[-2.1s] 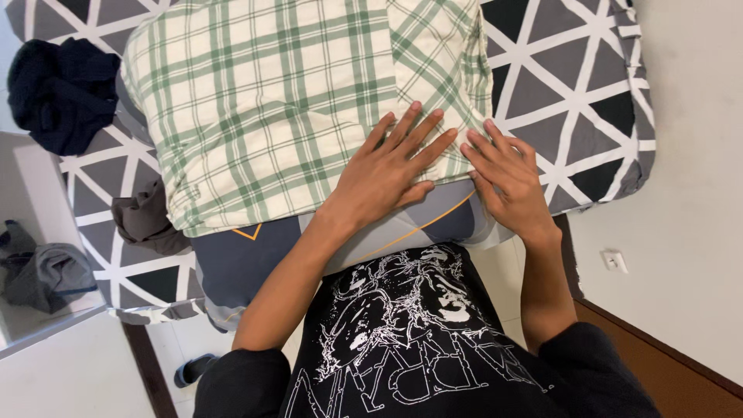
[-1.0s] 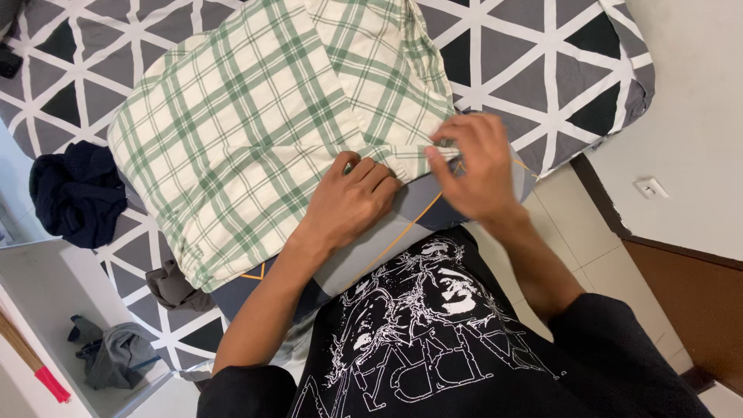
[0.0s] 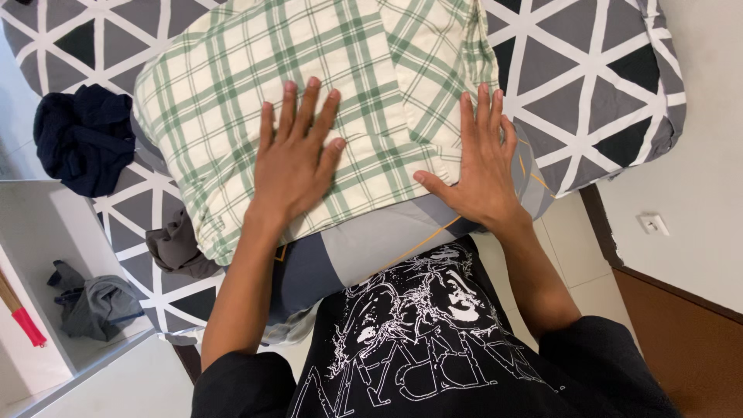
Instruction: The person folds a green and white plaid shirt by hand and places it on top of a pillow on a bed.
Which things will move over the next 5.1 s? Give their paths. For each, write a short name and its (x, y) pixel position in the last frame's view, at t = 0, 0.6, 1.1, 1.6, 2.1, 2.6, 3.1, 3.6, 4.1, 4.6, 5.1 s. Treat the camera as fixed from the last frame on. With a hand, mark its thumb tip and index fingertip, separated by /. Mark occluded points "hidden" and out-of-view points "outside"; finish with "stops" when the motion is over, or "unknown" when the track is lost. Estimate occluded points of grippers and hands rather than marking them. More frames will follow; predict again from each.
green and white plaid shirt: (319, 104) (313, 110) (305, 106) (299, 103) (287, 103) (275, 107) (278, 90) (277, 86) (290, 83) (285, 95) (293, 87)
left hand: (339, 138)/(333, 91) (352, 189)/(350, 143) (308, 212)/(302, 171) (288, 224)/(254, 185) (223, 226)/(208, 214) (214, 227)/(203, 219) (209, 184)/(201, 147) (209, 200)/(197, 163) (209, 206)/(204, 180) (211, 201)/(219, 193) (213, 199)/(221, 195)
right hand: (416, 176)/(471, 96) (401, 159)/(412, 96) (384, 169)/(408, 95) (326, 206)/(310, 165) (304, 204)/(292, 191) (270, 212)/(273, 196) (237, 185)/(215, 150) (236, 183)/(210, 147) (239, 183)/(215, 146) (231, 189)/(207, 152) (213, 178)/(206, 151)

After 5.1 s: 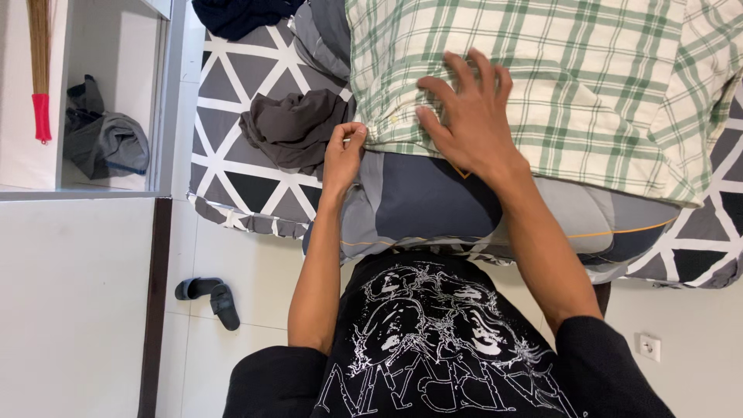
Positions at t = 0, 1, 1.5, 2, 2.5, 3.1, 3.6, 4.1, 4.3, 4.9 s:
green and white plaid shirt: (540, 79) (521, 75) (522, 72) (523, 76) (525, 70) (536, 76) (536, 69) (545, 69) (547, 75) (563, 90)
left hand: (362, 129)/(364, 129) (362, 138)/(364, 140) (356, 134)/(351, 119) (395, 152)/(394, 133) (404, 149)/(398, 127) (384, 132)/(385, 126) (376, 130)/(379, 126) (448, 139)/(456, 108) (503, 136)/(514, 86) (520, 178)/(542, 124)
right hand: (420, 115)/(424, 87) (385, 111)/(401, 86) (365, 95)/(362, 70) (408, 127)/(414, 112) (407, 115)/(414, 105) (459, 150)/(462, 146) (461, 154)/(462, 146) (476, 160)/(475, 140) (516, 153)/(531, 115) (580, 187)/(635, 145)

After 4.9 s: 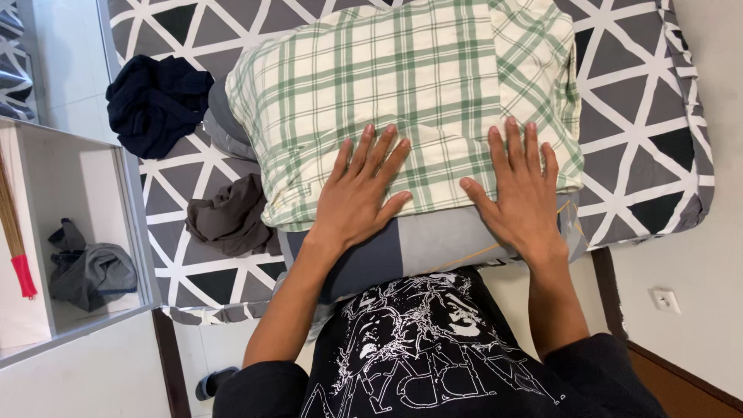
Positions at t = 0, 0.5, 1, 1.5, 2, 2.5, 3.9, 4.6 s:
green and white plaid shirt: (409, 109) (424, 114) (432, 119) (433, 124) (434, 118) (415, 104) (423, 89) (418, 91)
left hand: (408, 194)/(404, 143) (437, 193)/(431, 145) (500, 205)/(501, 156) (524, 204)/(532, 190) (524, 200)/(522, 185) (440, 149)/(439, 109) (306, 184)/(303, 157) (310, 180)/(306, 153)
right hand: (464, 182)/(495, 130) (523, 186)/(539, 142) (562, 192)/(562, 155) (566, 191)/(575, 187) (561, 194)/(574, 184) (495, 175)/(515, 130) (342, 185)/(327, 145) (343, 198)/(326, 145)

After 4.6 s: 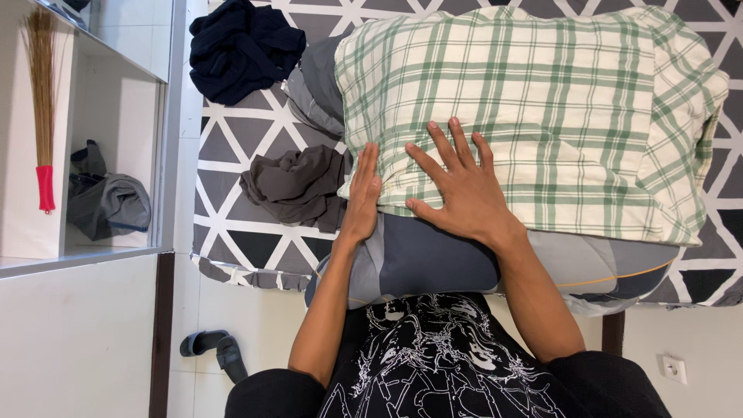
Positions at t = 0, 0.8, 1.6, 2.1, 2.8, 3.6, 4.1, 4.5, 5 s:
green and white plaid shirt: (522, 122) (520, 121) (510, 120) (516, 114) (505, 114) (519, 121) (532, 115) (534, 118) (544, 125)
left hand: (376, 176)/(374, 145) (355, 185)/(354, 181) (371, 183)/(370, 157) (365, 181)/(365, 179) (363, 176)/(359, 171) (393, 193)/(391, 176) (394, 186)/(391, 183) (397, 190)/(400, 181) (461, 173)/(460, 136)
right hand: (409, 205)/(409, 147) (406, 200)/(406, 142) (400, 189)/(402, 135) (381, 157)/(394, 144) (370, 144)/(366, 127) (442, 177)/(445, 155) (481, 201)/(485, 193) (494, 206)/(490, 197) (520, 189)/(532, 155)

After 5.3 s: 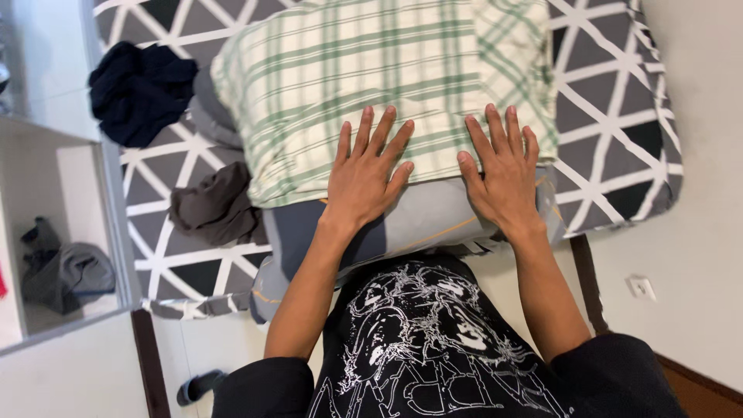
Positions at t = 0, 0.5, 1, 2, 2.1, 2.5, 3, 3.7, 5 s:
green and white plaid shirt: (389, 91) (405, 103) (407, 105) (407, 106) (406, 106) (409, 107) (407, 106) (405, 105) (392, 96)
left hand: (410, 166)/(410, 123) (479, 192)/(512, 159) (492, 189)/(523, 162) (509, 183)/(536, 146) (512, 180)/(535, 132) (455, 152)/(459, 109) (452, 187)/(467, 142) (365, 184)/(361, 141) (321, 181)/(313, 176)
right hand: (462, 155)/(470, 119) (534, 174)/(530, 140) (548, 176)/(554, 160) (529, 172)/(563, 135) (517, 169)/(556, 125) (504, 176)/(548, 134) (484, 180)/(540, 130) (476, 172)/(512, 122) (386, 177)/(378, 168)

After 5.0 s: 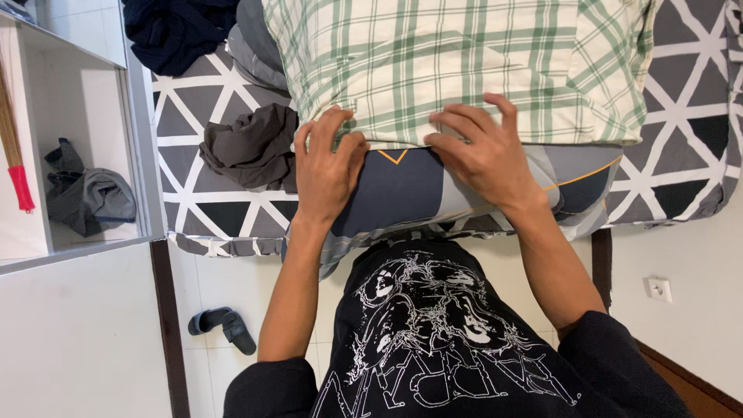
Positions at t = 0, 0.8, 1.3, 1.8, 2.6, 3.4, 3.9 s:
green and white plaid shirt: (462, 58) (452, 57) (468, 51) (478, 45) (474, 41) stops
left hand: (366, 146)/(359, 140) (395, 139)/(393, 127) (416, 150)/(416, 124) (447, 158)/(455, 122) (382, 145)/(365, 105) (428, 70)/(422, 28) (377, 78)/(377, 40)
right hand: (436, 151)/(431, 139) (430, 145)/(430, 134) (504, 127)/(507, 109) (546, 138)/(564, 96) (501, 131)/(520, 75) (433, 92)/(438, 36) (432, 93)/(437, 38)

